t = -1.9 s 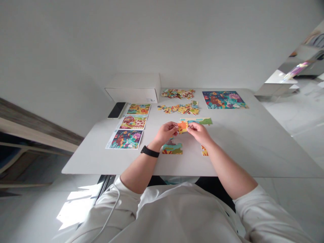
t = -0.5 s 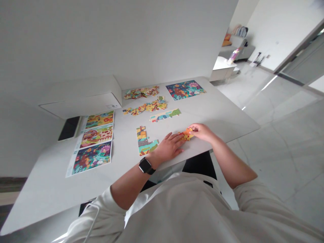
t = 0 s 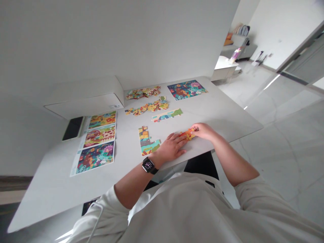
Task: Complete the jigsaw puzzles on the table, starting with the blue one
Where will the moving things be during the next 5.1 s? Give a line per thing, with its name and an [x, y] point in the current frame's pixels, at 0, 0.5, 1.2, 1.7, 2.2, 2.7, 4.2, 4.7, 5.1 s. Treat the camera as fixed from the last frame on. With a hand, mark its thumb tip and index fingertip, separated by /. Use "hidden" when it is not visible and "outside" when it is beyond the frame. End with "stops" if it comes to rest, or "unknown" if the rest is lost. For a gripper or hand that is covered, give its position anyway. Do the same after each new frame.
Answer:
orange puzzle piece: [192, 131] [192, 131] [188, 132] [179, 134] stops
yellow puzzle piece: hidden hidden hidden hidden hidden [165, 107] [155, 122] stops
left hand: [186, 151]/[188, 142] [187, 153]/[188, 141] [183, 150]/[185, 137] [125, 116]/[130, 127] [121, 116]/[128, 128] [118, 116]/[127, 127] [149, 120]/[149, 123] [152, 123]/[148, 123] [152, 124]/[148, 123]
right hand: [191, 133]/[190, 131] [190, 134]/[191, 131] [189, 130]/[191, 129] [183, 117]/[183, 116] [167, 110]/[168, 107] [167, 110]/[168, 107] [158, 121]/[160, 122] [159, 122]/[160, 122] [160, 121]/[158, 117]

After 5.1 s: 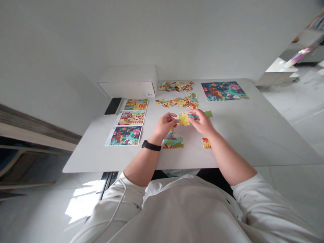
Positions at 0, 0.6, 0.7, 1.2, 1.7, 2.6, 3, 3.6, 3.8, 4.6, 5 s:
yellow puzzle piece: [184, 119] [190, 127] [191, 129] [196, 137] [198, 143] [199, 144] [200, 143] [196, 143] stops
left hand: [181, 120]/[176, 117] [186, 126]/[182, 122] [186, 127]/[183, 123] [193, 144]/[197, 137] [194, 148]/[199, 144] [196, 148]/[200, 144] [195, 147]/[200, 143] [171, 111]/[171, 125] [167, 108]/[168, 125] [169, 109]/[170, 124] [170, 109]/[171, 124]
right hand: [189, 118]/[187, 114] [194, 134]/[192, 127] [195, 136]/[193, 128] [200, 143]/[198, 135] [213, 143]/[208, 142] [213, 143]/[208, 142] [212, 143]/[207, 142] [211, 117]/[209, 114] [202, 109]/[202, 107] [193, 108]/[196, 105] [188, 105]/[189, 101]

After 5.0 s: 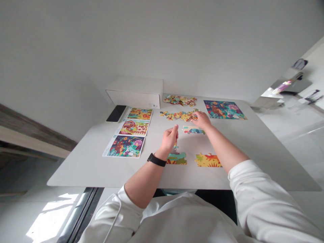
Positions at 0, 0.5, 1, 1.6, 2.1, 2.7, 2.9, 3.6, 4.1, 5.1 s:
pale blue and green puzzle piece: hidden hidden hidden hidden hidden hidden hidden [176, 129] [182, 130] [179, 128]
left hand: [178, 123]/[177, 138] [178, 124]/[178, 138] [179, 124]/[179, 138] [181, 124]/[181, 139] [181, 124]/[182, 139] [161, 116]/[165, 128] [164, 117]/[164, 124] [180, 127]/[174, 130] [183, 130]/[178, 132] [176, 133]/[179, 129]
right hand: [192, 120]/[192, 116] [192, 117]/[191, 115] [185, 113]/[182, 111] [189, 119]/[189, 112] [183, 119]/[183, 110] [189, 120]/[189, 113] [190, 121]/[189, 112] [198, 124]/[197, 114] [188, 134]/[184, 126] [189, 133]/[187, 130]

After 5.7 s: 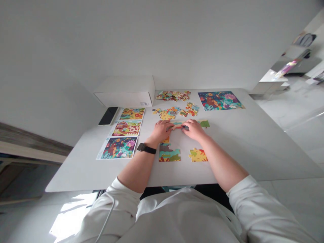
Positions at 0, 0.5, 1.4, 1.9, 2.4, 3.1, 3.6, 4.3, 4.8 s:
green puzzle piece with brown branches: hidden hidden hidden hidden hidden [184, 116] [171, 113] [166, 125] [165, 126]
left hand: [169, 129]/[174, 126] [173, 130]/[176, 127] [168, 136]/[166, 132] [167, 134]/[165, 130] [155, 119]/[157, 120] [159, 122]/[159, 120] [163, 119]/[164, 122] [160, 125]/[160, 124] [160, 128]/[160, 127]
right hand: [183, 130]/[181, 127] [183, 129]/[181, 126] [183, 130]/[181, 127] [186, 125]/[183, 122] [185, 114]/[184, 110] [183, 113]/[183, 113] [175, 116]/[180, 117] [174, 127]/[173, 125] [173, 130]/[170, 129]

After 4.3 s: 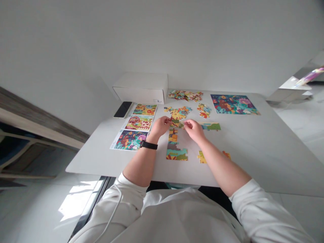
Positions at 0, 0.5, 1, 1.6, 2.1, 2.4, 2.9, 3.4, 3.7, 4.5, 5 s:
green puzzle piece with brown branches: [177, 124] [175, 124] [176, 126] [176, 125] [177, 126] [177, 126] [173, 116] [182, 123] [183, 122] [225, 127] [218, 133]
L-shaped assembled puzzle section: [175, 149] [175, 149] [175, 149] [175, 149] [175, 153] [176, 155] stops
left hand: [171, 123]/[171, 122] [170, 126]/[170, 125] [172, 127]/[173, 123] [172, 128]/[175, 125] [173, 131]/[175, 124] [173, 132]/[175, 124] [173, 116]/[169, 118] [180, 120]/[175, 121] [182, 122]/[176, 122] [191, 130]/[192, 127] [210, 135]/[213, 130]
right hand: [184, 126]/[183, 124] [183, 129]/[180, 128] [183, 129]/[180, 128] [183, 129]/[180, 129] [183, 129]/[180, 129] [183, 129]/[180, 128] [183, 123]/[181, 122] [185, 120]/[184, 118] [186, 120]/[186, 114] [227, 131]/[226, 125] [220, 137]/[218, 132]

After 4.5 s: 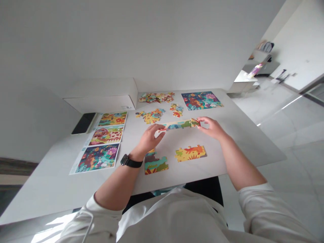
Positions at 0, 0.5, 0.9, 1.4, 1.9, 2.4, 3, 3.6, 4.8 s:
green puzzle piece with brown branches: [195, 123] [192, 130] stops
left hand: [164, 133]/[165, 129] [184, 133]/[187, 128] [187, 135]/[189, 129] [188, 134]/[189, 128] [188, 134]/[189, 128] [188, 134]/[188, 125] [153, 129]/[154, 129] [144, 124]/[145, 133] [138, 121]/[144, 131]
right hand: [198, 127]/[196, 121] [194, 133]/[192, 128] [194, 132]/[191, 129] [194, 132]/[191, 128] [194, 132]/[190, 129] [193, 131]/[191, 129] [199, 126]/[197, 127] [194, 119]/[193, 119] [171, 112]/[173, 108]

